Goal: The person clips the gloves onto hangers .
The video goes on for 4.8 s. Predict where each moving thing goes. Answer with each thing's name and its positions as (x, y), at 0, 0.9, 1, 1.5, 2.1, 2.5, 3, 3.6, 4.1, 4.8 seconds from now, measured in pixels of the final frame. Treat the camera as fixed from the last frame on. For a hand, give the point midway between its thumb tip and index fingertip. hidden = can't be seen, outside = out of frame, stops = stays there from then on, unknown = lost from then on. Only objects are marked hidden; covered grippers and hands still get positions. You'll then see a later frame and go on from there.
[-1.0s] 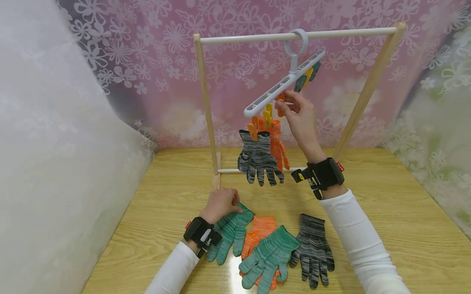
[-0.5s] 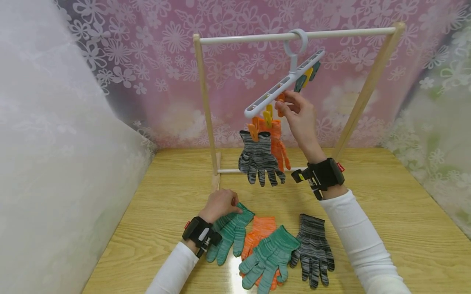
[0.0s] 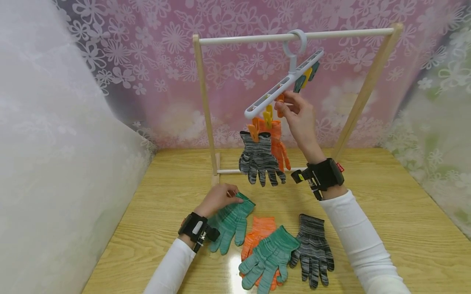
green knit glove: (233, 220) (231, 200) (231, 196) (233, 181) (234, 168) (234, 162) (256, 147) (281, 131) (284, 133) (286, 131)
left hand: (244, 200) (242, 178) (242, 174) (243, 159) (248, 147) (252, 138) (261, 132) (262, 127) (264, 124) (266, 123)

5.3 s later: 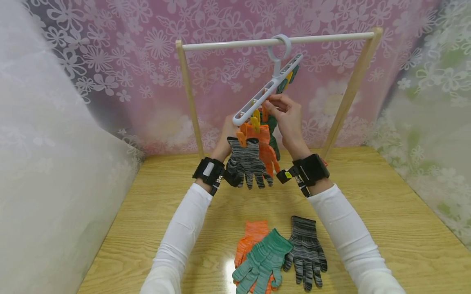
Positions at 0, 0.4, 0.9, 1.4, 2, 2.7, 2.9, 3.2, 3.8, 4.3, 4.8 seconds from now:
green knit glove: (273, 133) (272, 133) (270, 134) (262, 133) stops
left hand: (254, 123) (253, 123) (250, 125) (238, 132) (224, 136) (216, 129) (230, 127) (257, 123) (294, 105) (300, 90) (309, 86)
right hand: (267, 100) (268, 102) (268, 104) (268, 112) (273, 120) (272, 125) (270, 126) (266, 128) (271, 137) (289, 137) (293, 138)

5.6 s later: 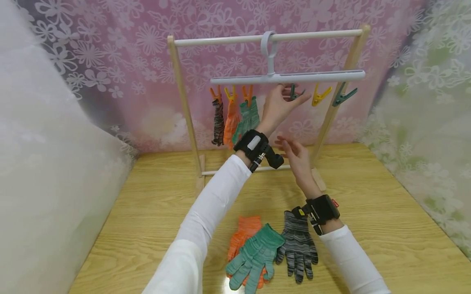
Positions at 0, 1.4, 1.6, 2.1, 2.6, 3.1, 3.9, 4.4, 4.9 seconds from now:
black-grey striped glove: (298, 244) (298, 244) (298, 244) (297, 243) (293, 229) (288, 216) (284, 208) stops
left hand: (306, 91) (299, 100) (294, 100) (288, 101) (285, 102) (284, 101) (283, 102) stops
right hand: (284, 139) (291, 207) (294, 219) (290, 227) (286, 212) (281, 201) (277, 194) (284, 182) (285, 189)

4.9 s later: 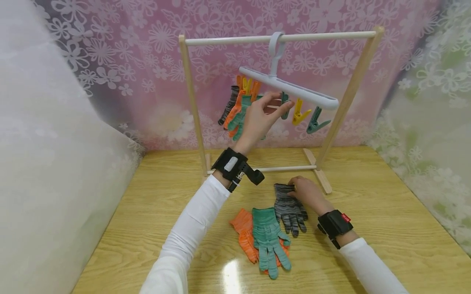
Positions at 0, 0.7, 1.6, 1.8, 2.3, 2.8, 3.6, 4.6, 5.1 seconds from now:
black-grey striped glove: (290, 208) (290, 209) (288, 191) (286, 182) (283, 167) (281, 162) (280, 145) (281, 141) (281, 139)
right hand: (291, 190) (290, 190) (291, 168) (293, 165) (290, 150) (290, 145) (293, 123) (293, 117) (294, 113)

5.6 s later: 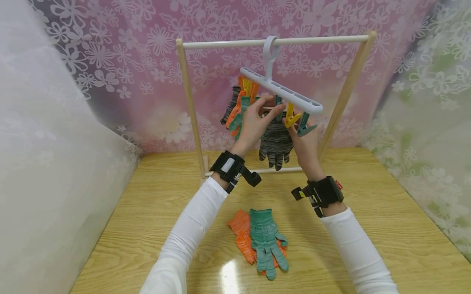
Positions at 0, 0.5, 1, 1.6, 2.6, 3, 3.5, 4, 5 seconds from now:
green knit glove: (266, 241) (266, 241) (266, 241) (266, 241) (266, 241) (265, 240) (270, 236) (283, 224) (292, 216)
orange knit glove: (243, 232) (243, 232) (243, 232) (243, 232) (243, 232) (243, 232) (249, 228) (263, 215) (275, 212)
left hand: (282, 103) (282, 106) (270, 103) (298, 113) (295, 110) (293, 111) (291, 113) stops
right hand: (288, 119) (288, 124) (286, 132) (282, 141) (268, 203) (260, 227) (268, 226) (281, 216) (298, 191)

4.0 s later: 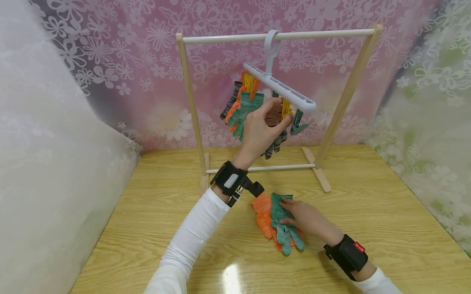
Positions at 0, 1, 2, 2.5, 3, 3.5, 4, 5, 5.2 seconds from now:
green knit glove: (285, 222) (294, 214) (292, 213) (292, 204) (289, 187) (284, 175) (281, 165) (280, 156) (279, 156)
orange knit glove: (265, 214) (281, 213) stops
right hand: (282, 213) (300, 189) (295, 187) (294, 176) (294, 165) (293, 156) (292, 144) (293, 132) (292, 131)

